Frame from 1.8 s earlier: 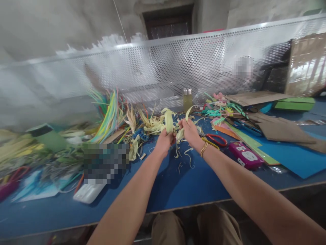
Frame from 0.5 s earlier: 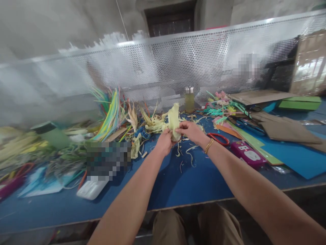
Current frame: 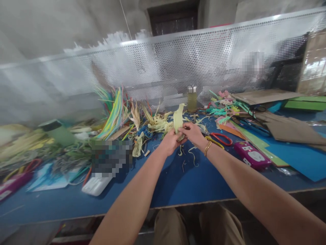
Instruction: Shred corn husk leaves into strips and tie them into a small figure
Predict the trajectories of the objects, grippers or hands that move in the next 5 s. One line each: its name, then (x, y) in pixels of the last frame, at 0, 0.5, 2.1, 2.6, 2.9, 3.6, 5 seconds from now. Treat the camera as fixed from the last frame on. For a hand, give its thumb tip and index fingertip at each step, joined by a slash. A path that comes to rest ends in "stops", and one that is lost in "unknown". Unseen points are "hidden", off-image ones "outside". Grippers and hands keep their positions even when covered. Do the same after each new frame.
pale yellow-green corn husk bunch: (178, 122) (186, 130) (179, 120) (181, 123) (181, 122) (179, 120) (184, 121)
left hand: (185, 132)/(183, 129) (188, 141)/(190, 138) (181, 133)/(181, 130) (179, 128)/(180, 128) (177, 127)/(176, 127) stops
right hand: (179, 129)/(181, 131) (184, 121)/(182, 122) (191, 115)/(190, 116) (181, 126)/(183, 128) (182, 125)/(184, 126) (180, 126)/(183, 126) (185, 121)/(189, 122)

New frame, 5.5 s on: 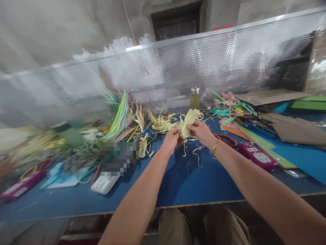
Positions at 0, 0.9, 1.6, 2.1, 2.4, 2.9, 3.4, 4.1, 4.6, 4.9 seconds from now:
left hand: (185, 130)/(184, 132) (182, 133)/(181, 134) (182, 130)/(183, 130) (181, 130)/(181, 130) (179, 129)/(179, 130) (177, 128)/(178, 129) (178, 130)/(177, 122) (184, 129)/(183, 131) (179, 133)/(176, 122) (181, 130)/(181, 124)

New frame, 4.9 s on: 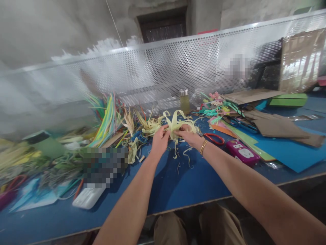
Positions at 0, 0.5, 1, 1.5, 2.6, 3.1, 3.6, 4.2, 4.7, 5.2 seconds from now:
pale yellow-green corn husk bunch: (174, 126) (177, 126) (182, 129) (184, 139) (186, 138) (186, 138) (168, 127) (179, 120) (181, 118) (175, 119)
left hand: (171, 132)/(171, 126) (175, 137)/(170, 126) (179, 144)/(177, 135) (182, 147)/(181, 141) (182, 146)/(178, 145) (181, 146)/(177, 145) (168, 135)/(164, 135) (180, 136)/(177, 138) (180, 136)/(177, 140) (174, 128)/(176, 131)
right hand: (172, 132)/(171, 130) (175, 128)/(174, 126) (187, 113)/(185, 116) (193, 116)/(194, 116) (209, 108)/(207, 116) (211, 108)/(210, 115) (218, 107)/(215, 110) (176, 124)/(175, 128) (175, 126)/(174, 129) (174, 131)/(179, 133)

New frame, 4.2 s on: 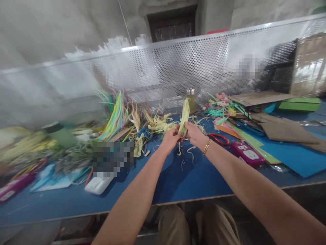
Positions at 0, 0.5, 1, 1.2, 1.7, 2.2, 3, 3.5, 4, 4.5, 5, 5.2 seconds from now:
pale yellow-green corn husk bunch: (184, 118) (186, 117) (181, 117) (171, 132) (170, 136) (169, 133) (167, 127) (172, 127) (165, 129) (165, 130) (168, 132) (169, 131)
left hand: (185, 134)/(182, 136) (184, 133)/(182, 138) (179, 126)/(181, 129) (173, 122)/(177, 127) (153, 120)/(157, 128) (143, 119)/(148, 127) (172, 126)/(174, 126) (180, 139)/(177, 138) (173, 138)/(170, 135) (174, 139)/(172, 135) (176, 141)/(173, 136) (177, 141)/(172, 137)
right hand: (181, 122)/(180, 125) (180, 124)/(179, 126) (179, 129)/(184, 130) (171, 141)/(176, 142) (174, 138)/(178, 144) (180, 136)/(185, 141) (168, 135)/(169, 135) (175, 143)/(176, 142) (172, 142)/(175, 144) (174, 142)/(177, 142) stops

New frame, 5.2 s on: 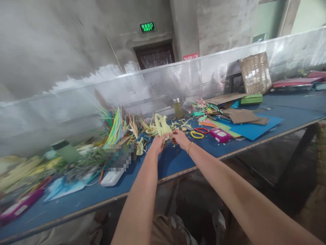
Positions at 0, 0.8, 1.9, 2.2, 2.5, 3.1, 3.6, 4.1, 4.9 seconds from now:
pale yellow-green corn husk bunch: (163, 128) (162, 129) (159, 133) (158, 135) (160, 135) (167, 130) (167, 129) stops
left hand: (170, 134)/(166, 133) (168, 135)/(165, 134) (161, 130)/(161, 129) unknown
right hand: (168, 135)/(171, 134) (166, 137)/(170, 136) (165, 143)/(170, 140) (166, 144)/(167, 140) (169, 141)/(169, 140) (174, 132)/(177, 131) (170, 133)/(173, 133) (168, 136)/(172, 135) (168, 138)/(171, 136)

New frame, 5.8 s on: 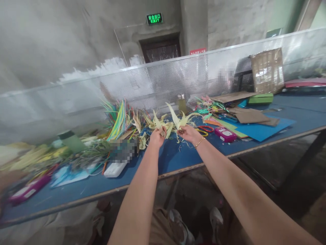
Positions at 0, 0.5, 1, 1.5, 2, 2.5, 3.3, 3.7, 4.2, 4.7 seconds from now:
pale yellow-green corn husk bunch: (171, 125) (169, 127) (169, 127) (167, 130) (168, 127) (170, 126) (173, 123) (172, 123) (172, 123) (167, 127)
left hand: (163, 127)/(160, 127) (172, 130)/(169, 129) (172, 130)/(169, 128) (157, 127)/(153, 129) (150, 125)/(148, 128) (164, 125)/(163, 127) (164, 127)/(161, 129) (169, 125)/(165, 125) (172, 126)/(170, 125) (162, 124)/(158, 124)

